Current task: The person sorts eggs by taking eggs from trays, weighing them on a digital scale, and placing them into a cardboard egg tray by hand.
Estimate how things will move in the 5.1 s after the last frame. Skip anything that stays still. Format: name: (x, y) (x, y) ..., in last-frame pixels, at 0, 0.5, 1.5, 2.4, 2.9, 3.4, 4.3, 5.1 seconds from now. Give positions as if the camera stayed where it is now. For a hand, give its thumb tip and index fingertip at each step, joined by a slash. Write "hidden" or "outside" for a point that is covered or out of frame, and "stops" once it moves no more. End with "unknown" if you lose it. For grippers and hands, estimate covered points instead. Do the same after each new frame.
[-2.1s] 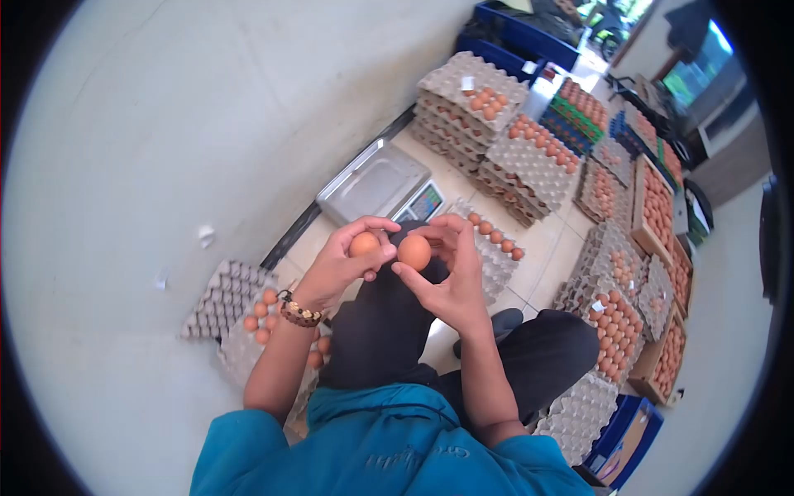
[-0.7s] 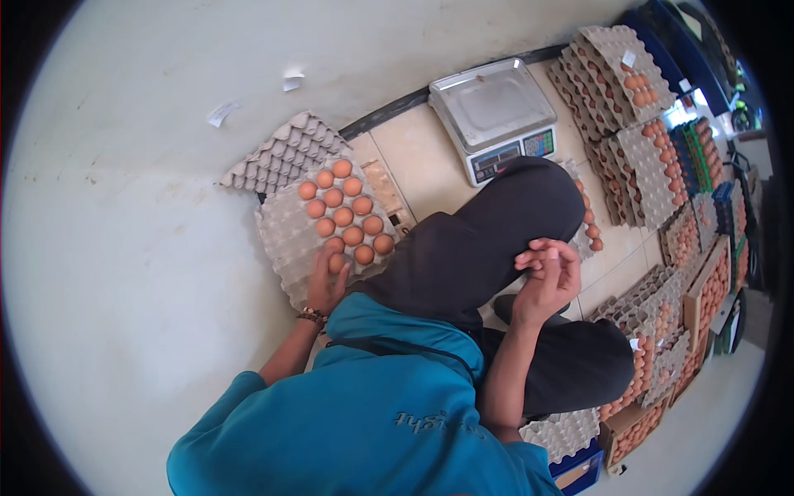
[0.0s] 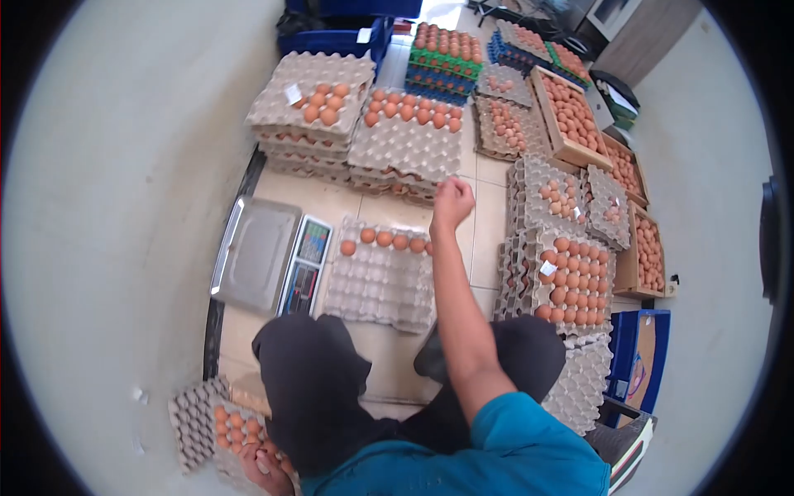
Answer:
brown egg: (455, 113) (455, 113) (459, 110) (379, 254) (364, 251) stops
brown egg: (454, 124) (452, 121) (468, 121) (387, 264) (381, 257) (356, 237) hidden hidden
left hand: (252, 441)/(255, 429) (281, 374)/(268, 361) (283, 368)/(268, 355) (436, 355)/(445, 338) (445, 339)/(448, 327) (461, 321)/(463, 313) (438, 219)/(433, 202) (410, 196)/(405, 185)
right hand: (448, 180)/(447, 180) (455, 128)/(452, 116) (459, 109)/(463, 113) (372, 258)/(383, 251) (386, 245)/(383, 242) (362, 242)/(369, 230) (374, 119)/(374, 112) (371, 108)/(371, 102)

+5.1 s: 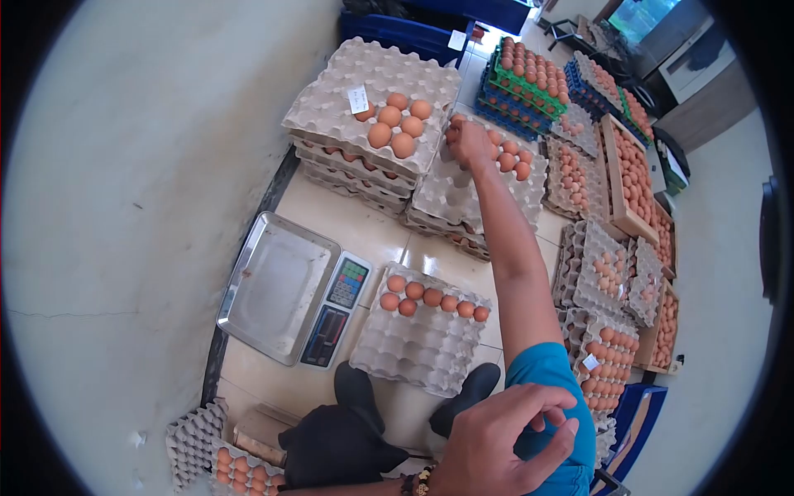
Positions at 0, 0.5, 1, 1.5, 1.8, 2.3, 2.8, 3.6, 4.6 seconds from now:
brown egg: (453, 135) (545, 241) (532, 365) (432, 316) (429, 315) stops
brown egg: (457, 124) (518, 228) (472, 357) (206, 486) outside (220, 493) hidden hidden hidden
brown egg: (490, 153) (490, 153) (490, 153) (490, 153) hidden hidden hidden (490, 151) (526, 230)
brown egg: (506, 161) (506, 161) (506, 161) (506, 161) hidden hidden hidden hidden (519, 201)
left hand: (574, 422)/(571, 402) (488, 344)/(472, 296) (473, 382)/(487, 348) (192, 490)/(204, 476) outside (225, 493)/(211, 488) (227, 489)/(218, 480) (237, 405)/(219, 397) (310, 369)/(303, 338)
right hand: (452, 139)/(453, 130) (524, 250)/(524, 219) (557, 359)/(523, 344) (424, 319)/(441, 309) (413, 328)/(414, 312) (437, 321)/(440, 305) (489, 294)/(494, 284) (491, 156)/(498, 148) (524, 211)/(513, 204)

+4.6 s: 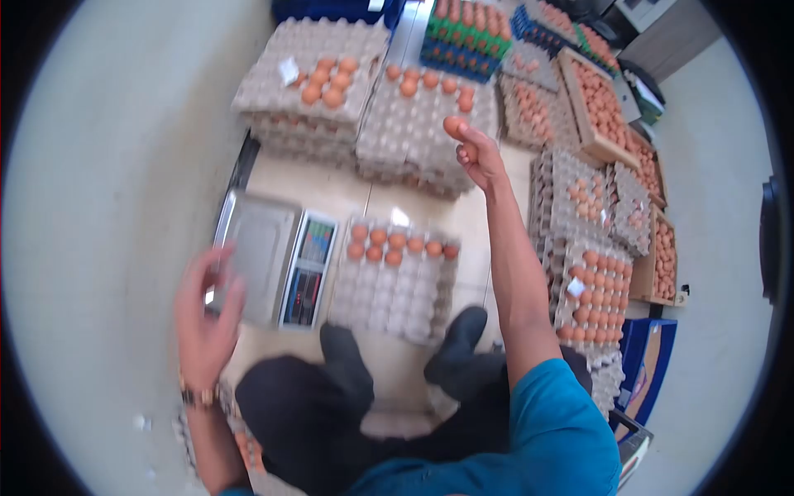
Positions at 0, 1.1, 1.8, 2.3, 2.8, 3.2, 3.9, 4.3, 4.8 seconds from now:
brown egg: (468, 153) (432, 265) stops
brown egg: (454, 126) (411, 262) stops
brown egg: (465, 104) (465, 104) (463, 99) (467, 105) (473, 111) (458, 267) (455, 288) (446, 288) (442, 286)
brown egg: (449, 86) (449, 86) (449, 86) (448, 84) (460, 92) (454, 259) (447, 269) stops
left hand: (237, 281)/(229, 252) (392, 250)/(395, 227) (408, 263)/(406, 242) (413, 255)/(412, 244) (415, 268)/(413, 240) (457, 363)/(454, 363) (457, 375)/(453, 369) (459, 370)/(455, 366) (434, 317)/(429, 322)
right hand: (456, 131)/(448, 130) (427, 271)/(439, 257) (457, 99)/(469, 99) (456, 74)/(458, 71) (464, 92)/(465, 89) (452, 255)/(469, 258) (460, 280)/(464, 273) (438, 288)/(447, 279) (434, 102)/(443, 79)

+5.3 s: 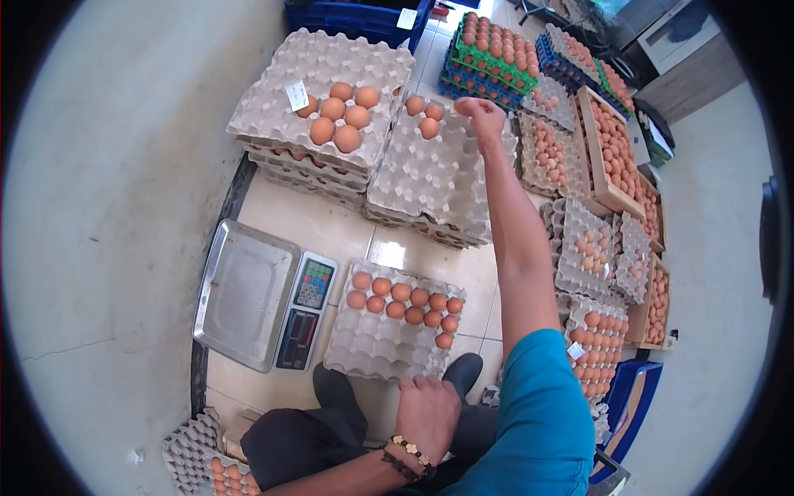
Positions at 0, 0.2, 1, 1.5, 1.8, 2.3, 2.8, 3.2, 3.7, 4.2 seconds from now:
brown egg: (464, 107) (458, 112) (463, 140) (446, 340) (441, 346) (412, 333) stops
brown egg: (429, 128) (429, 128) (445, 127) (431, 334) (425, 340) stops
brown egg: (434, 112) (434, 112) (434, 112) (434, 112) (434, 112) (434, 112) (434, 112) (438, 106) (460, 157) (484, 229)
brown egg: (414, 105) (414, 105) (414, 105) (414, 105) (414, 105) (414, 105) (414, 105) (414, 105) (415, 102) (483, 198)
left hand: (437, 400)/(433, 397) (441, 401)/(437, 396) (442, 400)/(438, 399) (473, 440)/(470, 446) (469, 445)/(466, 448) (472, 442)/(472, 443) (440, 425)/(435, 431) unknown
right hand: (467, 101)/(467, 98) (445, 96)/(448, 100) (448, 115)/(453, 121) (433, 328)/(445, 325) (428, 346)/(441, 343) (405, 346)/(415, 334) (440, 132)/(447, 116) (442, 103)/(441, 100) (412, 104)/(419, 100) (492, 207)/(482, 187)

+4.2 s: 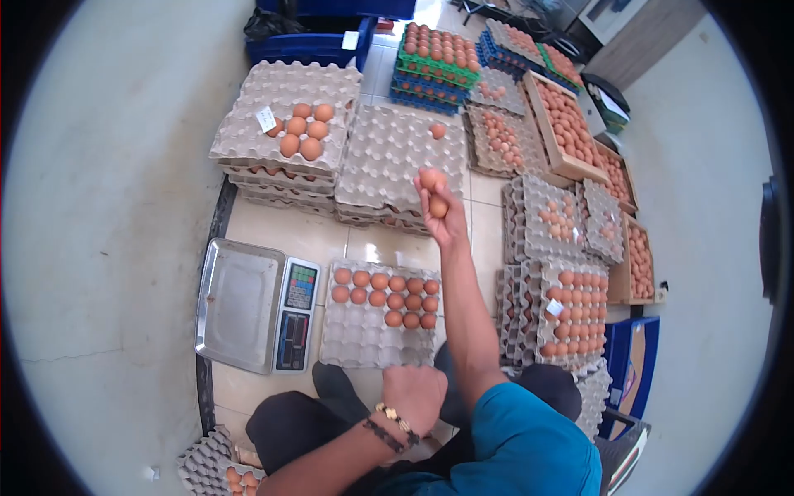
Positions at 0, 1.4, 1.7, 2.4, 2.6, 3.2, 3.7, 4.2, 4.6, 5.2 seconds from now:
brown egg: (438, 206) (440, 370) (501, 356) (455, 351) (436, 372) outside outside hidden hidden hidden
brown egg: (432, 180) (390, 409) (385, 328) hidden hidden hidden hidden (375, 316) stops
brown egg: (437, 130) (437, 130) (437, 130) (437, 130) (437, 130) (437, 130) (437, 130) (437, 130) (435, 129) (408, 218)
left hand: (428, 390)/(426, 392) (390, 442)/(392, 395) (391, 341)/(385, 330) (444, 358)/(448, 329) (445, 398)/(457, 375) outside outside outside (233, 486)/(222, 485) (220, 444)/(212, 433)
right hand: (439, 184)/(430, 171) (455, 363)/(445, 355) (518, 365)/(511, 347) (494, 357)/(468, 338) (483, 368)/(439, 352) (429, 355)/(402, 345) (425, 342)/(411, 337) (455, 190)/(456, 183) (436, 136)/(434, 127) (418, 227)/(399, 195)

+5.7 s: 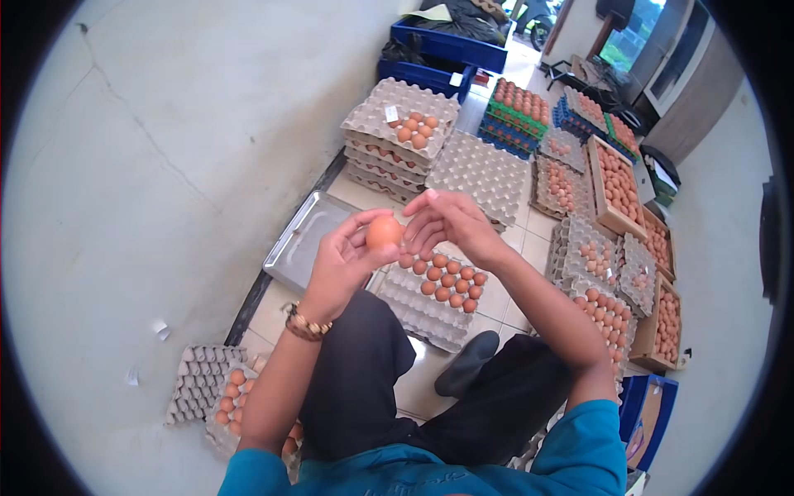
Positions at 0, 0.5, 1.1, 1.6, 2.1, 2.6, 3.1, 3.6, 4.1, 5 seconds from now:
brown egg: (383, 233) (315, 255) (313, 266) (298, 258) stops
grey cardboard egg tray: (478, 176) (478, 176) (479, 173) (502, 157) (653, 287) (605, 419) (609, 388) stops
left hand: (394, 248)/(390, 214) (324, 259)/(314, 250) (318, 271)/(305, 251) (300, 286)/(284, 264) (290, 297)/(272, 278) (315, 287)/(299, 268) (306, 268)/(297, 251) (436, 274)/(439, 268) (452, 332)/(449, 329) (452, 354)/(451, 347)
right hand: (426, 196)/(410, 217) (452, 274)/(449, 272) (507, 204)/(518, 213) (536, 177)/(539, 178) (684, 334)/(686, 322) (629, 450)/(635, 438) (658, 377)/(664, 367) (489, 217)/(486, 206) (479, 188)/(481, 186) (467, 207)/(472, 213)

